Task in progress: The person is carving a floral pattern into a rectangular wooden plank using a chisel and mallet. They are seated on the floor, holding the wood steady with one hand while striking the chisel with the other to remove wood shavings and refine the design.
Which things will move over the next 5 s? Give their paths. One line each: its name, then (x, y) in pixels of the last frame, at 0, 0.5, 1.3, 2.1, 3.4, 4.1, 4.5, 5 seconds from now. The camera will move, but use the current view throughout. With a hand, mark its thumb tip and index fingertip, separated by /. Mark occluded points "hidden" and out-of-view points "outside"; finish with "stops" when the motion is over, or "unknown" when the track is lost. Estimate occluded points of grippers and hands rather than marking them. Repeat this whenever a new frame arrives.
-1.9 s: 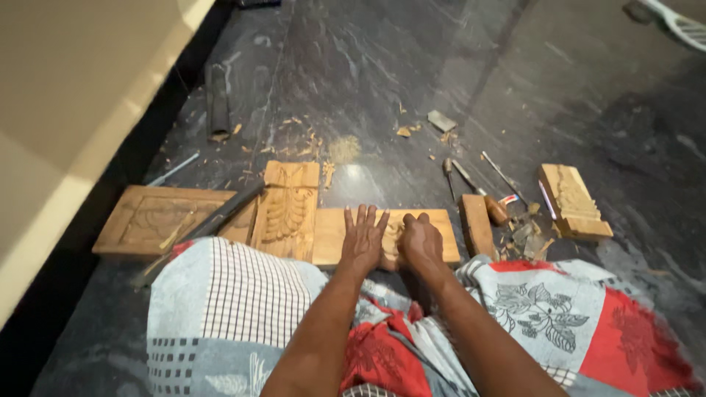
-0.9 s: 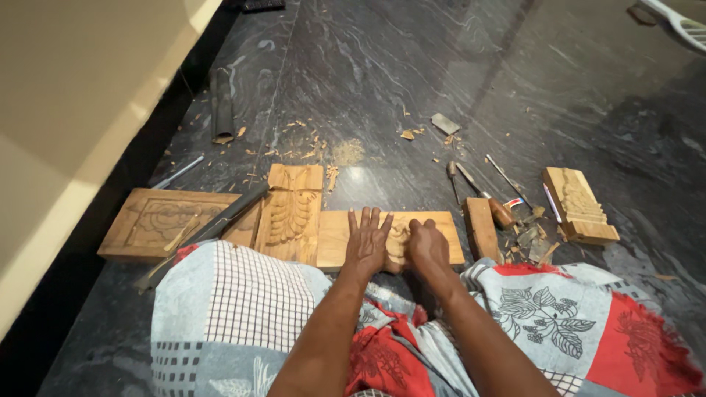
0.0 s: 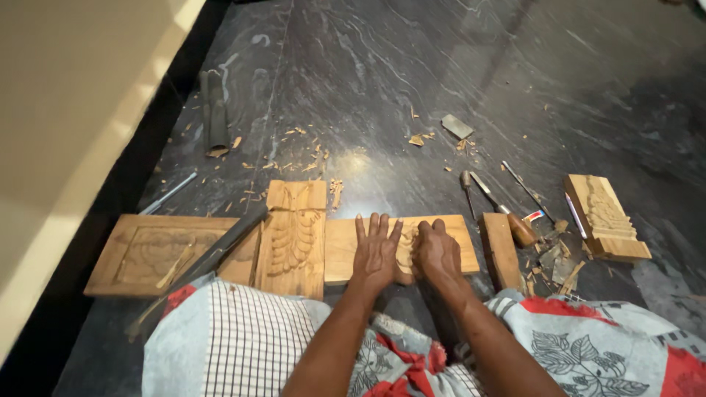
light wooden plank with carved figure: (404, 247) (406, 247) (400, 232) (401, 235) (401, 234) (399, 234) (399, 237) (402, 243)
left hand: (405, 257)/(399, 215) (406, 279)/(400, 222) (406, 266)/(395, 201) (405, 248)/(400, 197) (407, 250)/(399, 197) (406, 268)/(395, 203) (402, 270)/(393, 212) (406, 276)/(397, 212)
right hand: (418, 245)/(421, 239) (423, 247)/(426, 241) (420, 230)/(422, 228) (419, 234)/(420, 230) (424, 237)/(423, 234) (416, 227)/(417, 223) (411, 225)/(415, 223) (418, 243)/(421, 236)

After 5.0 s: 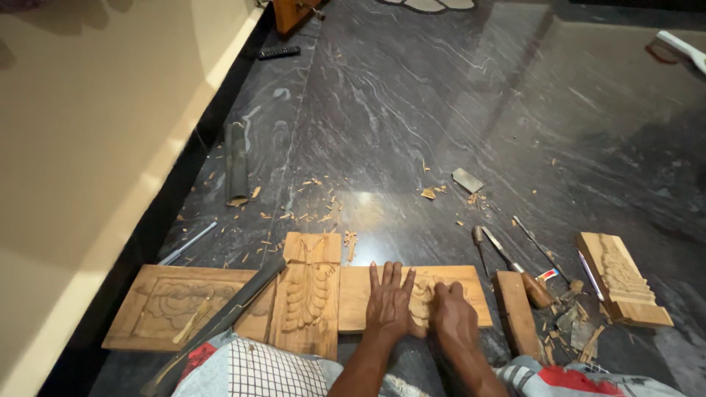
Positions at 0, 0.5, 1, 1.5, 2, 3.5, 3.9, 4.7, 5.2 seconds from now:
left hand: (421, 334)/(410, 266) (419, 334)/(409, 270) (423, 338)/(410, 270) (424, 335)/(412, 274) (424, 330)/(412, 262) (420, 331)/(410, 264) (420, 309)/(413, 258) (424, 331)/(410, 264) (422, 320)/(411, 262)
right hand: (433, 298)/(436, 290) (436, 305)/(438, 299) (433, 294)/(435, 288) (434, 284)/(435, 283) (431, 283)/(435, 278) (438, 299)/(440, 295) stops

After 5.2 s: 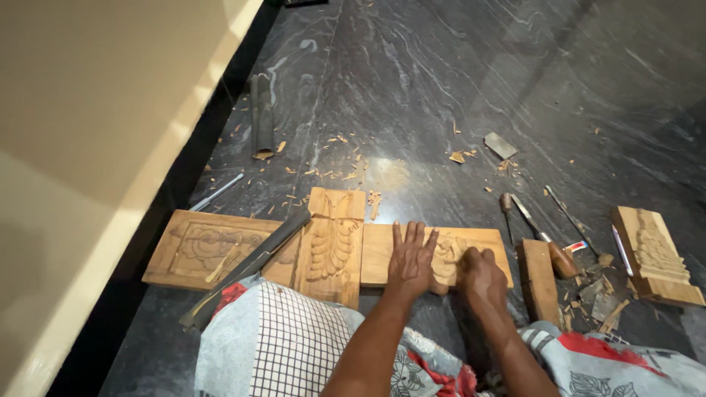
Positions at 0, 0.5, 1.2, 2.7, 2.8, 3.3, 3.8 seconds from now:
small folded sandpaper piece: hidden hidden hidden hidden hidden (519, 243) (469, 253)
left hand: (441, 282)/(434, 227) (444, 290)/(434, 228) (446, 290)/(436, 226) (446, 287)/(433, 223) (444, 284)/(432, 222) (445, 289)/(434, 224) (455, 294)/(436, 223)
right hand: (460, 264)/(463, 259) (460, 250)/(463, 246) (468, 259)/(473, 258) (470, 267)/(469, 264) (466, 259)/(471, 260) (510, 242)/(509, 241) (464, 253)/(469, 254)

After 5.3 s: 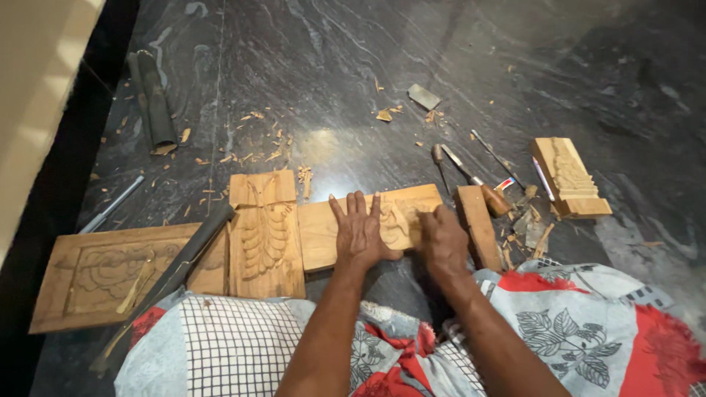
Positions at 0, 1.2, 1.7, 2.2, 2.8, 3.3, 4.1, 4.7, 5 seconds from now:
right hand: (413, 235)/(417, 226) (398, 226)/(400, 222) (401, 226)/(401, 221) (404, 227)/(404, 220) (402, 227)/(403, 221) (399, 225)/(401, 220) (400, 225)/(401, 220) (403, 233)/(405, 225) (444, 172)/(442, 166)

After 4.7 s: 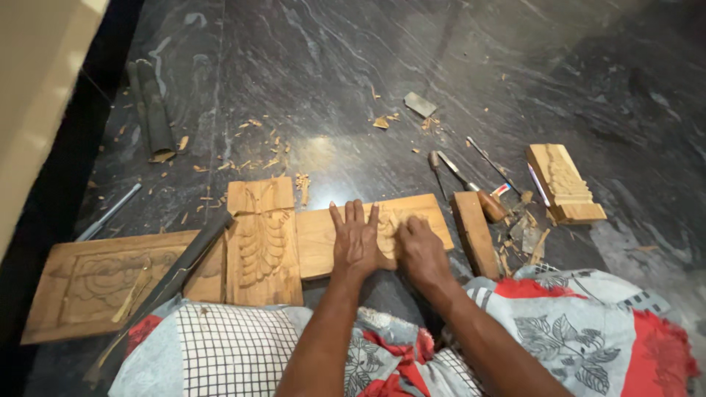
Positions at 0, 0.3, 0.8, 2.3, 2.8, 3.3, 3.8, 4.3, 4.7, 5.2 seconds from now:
light wooden plank with carved figure: (381, 235) (380, 238) (379, 238) (381, 238) (381, 238) (384, 237) (384, 239) (385, 234) (382, 240) (381, 250)
small folded sandpaper piece: hidden (442, 177) (404, 234) hidden hidden (404, 232) (430, 218) (454, 204) (430, 214) (416, 212)
left hand: (393, 269)/(371, 208) (395, 270)/(371, 207) (392, 269)/(371, 206) (394, 265)/(374, 208) (396, 268)/(375, 206) (393, 267)/(374, 207) (398, 267)/(375, 207) (414, 257)/(373, 206) (403, 274)/(362, 218) (411, 274)/(359, 226)
right hand: (397, 243)/(399, 235) (437, 182)/(435, 176) (401, 241)/(403, 233) (396, 240)/(399, 230) (396, 234)/(397, 227) (398, 235)/(398, 223) (402, 224)/(404, 216) (450, 207)/(448, 208) (419, 214)/(421, 212) (405, 212)/(415, 215)

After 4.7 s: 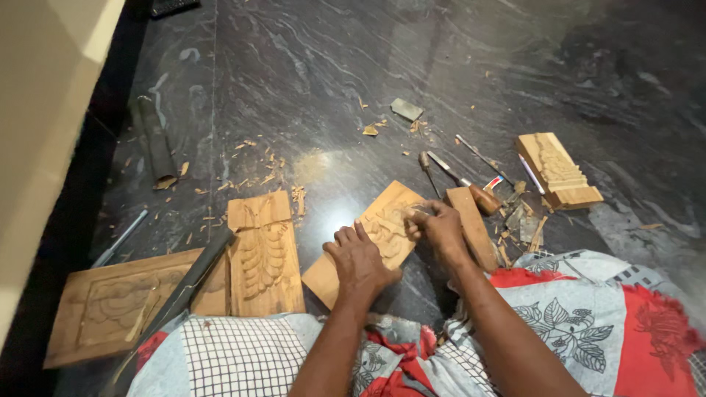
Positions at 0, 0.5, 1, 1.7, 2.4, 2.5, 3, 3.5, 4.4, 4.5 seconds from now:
small folded sandpaper piece: (419, 212) (405, 211) (399, 208) (395, 213) (395, 201) (390, 215) (419, 194) (407, 202) (398, 209) (398, 206)
left hand: (396, 274)/(352, 222) (404, 273)/(348, 231) stops
right hand: (408, 213)/(411, 211) (394, 213)/(405, 215) (392, 210)/(402, 210) (388, 210)/(397, 210) (390, 206)/(396, 209) (389, 208)/(396, 209) (412, 192)/(412, 194) (397, 202)/(402, 208) (394, 210)/(401, 208) (394, 207)/(399, 206)

